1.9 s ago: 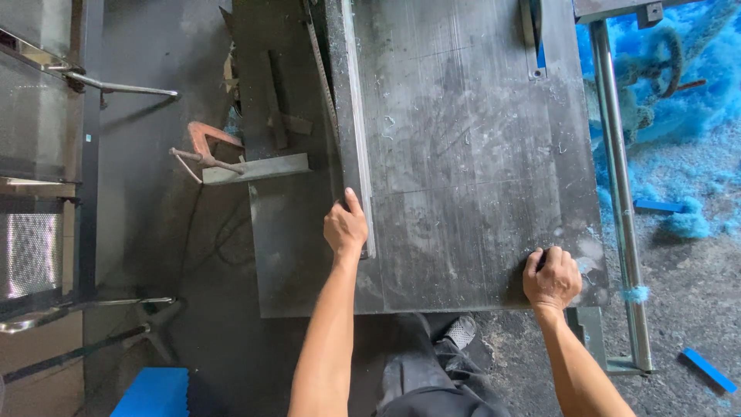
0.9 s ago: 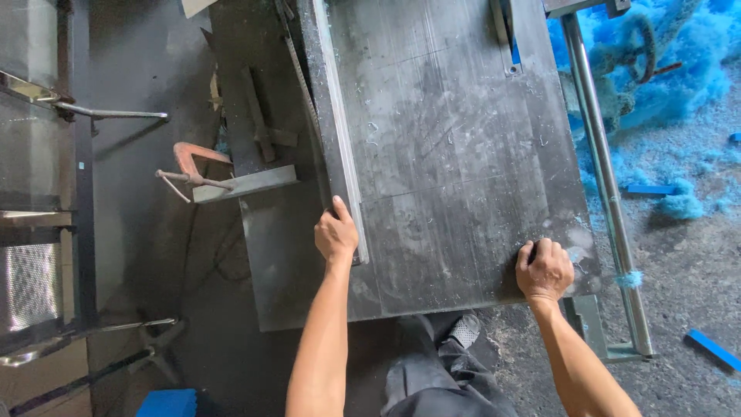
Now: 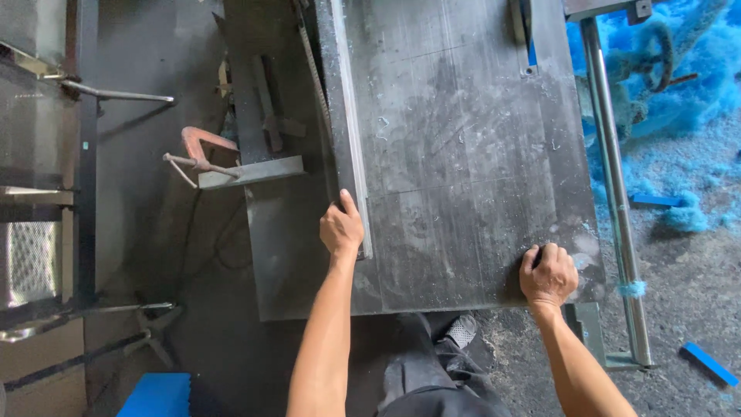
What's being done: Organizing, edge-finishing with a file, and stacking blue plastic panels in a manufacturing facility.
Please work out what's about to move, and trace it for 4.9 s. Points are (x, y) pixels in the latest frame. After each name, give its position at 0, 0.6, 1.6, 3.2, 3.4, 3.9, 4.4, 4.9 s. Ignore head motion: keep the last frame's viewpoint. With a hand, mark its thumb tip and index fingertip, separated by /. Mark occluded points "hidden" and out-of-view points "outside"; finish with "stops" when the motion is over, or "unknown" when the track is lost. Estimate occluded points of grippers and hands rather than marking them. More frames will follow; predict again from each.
left hand: (343, 191)/(345, 209) (343, 190)/(346, 208) (332, 188)/(337, 206) (323, 191)/(329, 209) (327, 192)/(332, 209) (347, 194)/(346, 212) (347, 191)/(348, 207) (349, 188)/(347, 206)
right hand: (534, 246)/(543, 256) (535, 247)/(543, 256) (535, 227)/(541, 240) unknown

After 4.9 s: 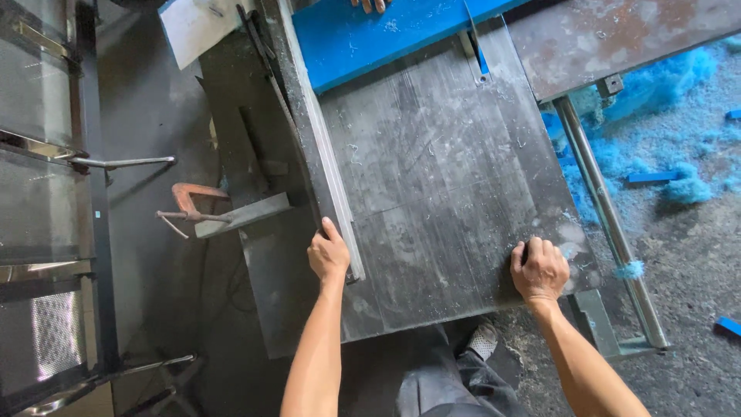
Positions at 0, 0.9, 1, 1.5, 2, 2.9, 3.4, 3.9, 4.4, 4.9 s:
blue rectangular plastic panel: (384, 32) (384, 32) (384, 32) (384, 32) (384, 32) (421, 88) (475, 260) (484, 407) outside (246, 374)
left hand: (327, 218)/(332, 234) (329, 216)/(334, 229) (329, 215)/(334, 227) (330, 217)/(332, 228) (333, 210)/(322, 208) (378, 96)/(374, 100) (429, 249)/(428, 250) (445, 406)/(436, 403) outside (264, 396)/(252, 387)
right hand: (521, 244)/(532, 253) (524, 244)/(534, 253) (524, 244)/(535, 253) (525, 245)/(536, 253) (526, 247)/(536, 256) (523, 261)/(531, 269) (516, 358)/(510, 356) outside/(537, 414) outside outside/(326, 396)

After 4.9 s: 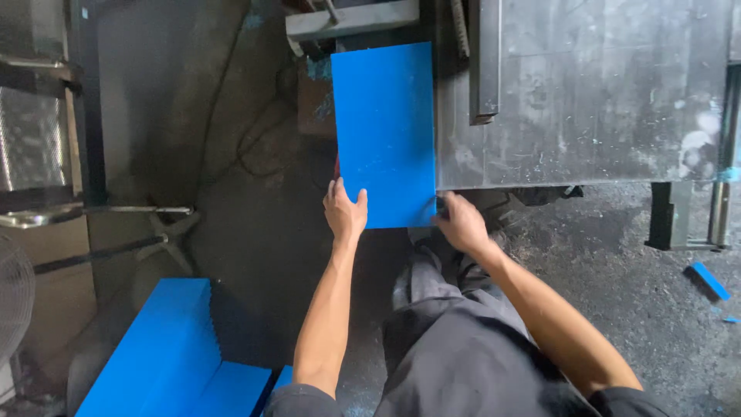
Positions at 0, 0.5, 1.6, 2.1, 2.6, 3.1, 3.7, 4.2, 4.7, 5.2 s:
left hand: (367, 187)/(345, 181) (366, 207)/(372, 207) (410, 275)/(403, 288) (486, 207)/(480, 215) (542, 31)/(510, 20) (542, 16)/(514, 26) (554, 14)/(526, 26) stops
right hand: (436, 213)/(448, 191) (586, 349)/(593, 355) (557, 310)/(558, 307) (640, 275)/(636, 272) (646, 253)/(644, 249) (603, 250)/(600, 252) (659, 163)/(643, 178) (652, 168)/(641, 187) (658, 162)/(643, 180) (656, 163)/(642, 179)

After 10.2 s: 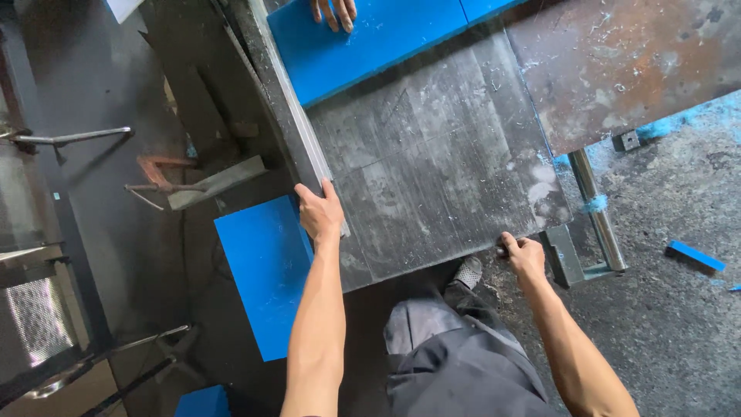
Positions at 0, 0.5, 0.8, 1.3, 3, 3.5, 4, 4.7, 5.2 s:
blue rectangular plastic panel: (368, 41) (416, 101) (461, 163) (497, 329) (242, 384) hidden hidden hidden hidden
left hand: (326, 181)/(311, 193) (350, 100)/(335, 88) (395, 175)/(388, 179) (451, 323)/(443, 322) (292, 405)/(296, 391) outside outside outside outside
right hand: (505, 235)/(508, 250) (516, 256)/(516, 269) (496, 266)/(487, 276) (548, 344)/(543, 347) (359, 367)/(362, 350) unknown

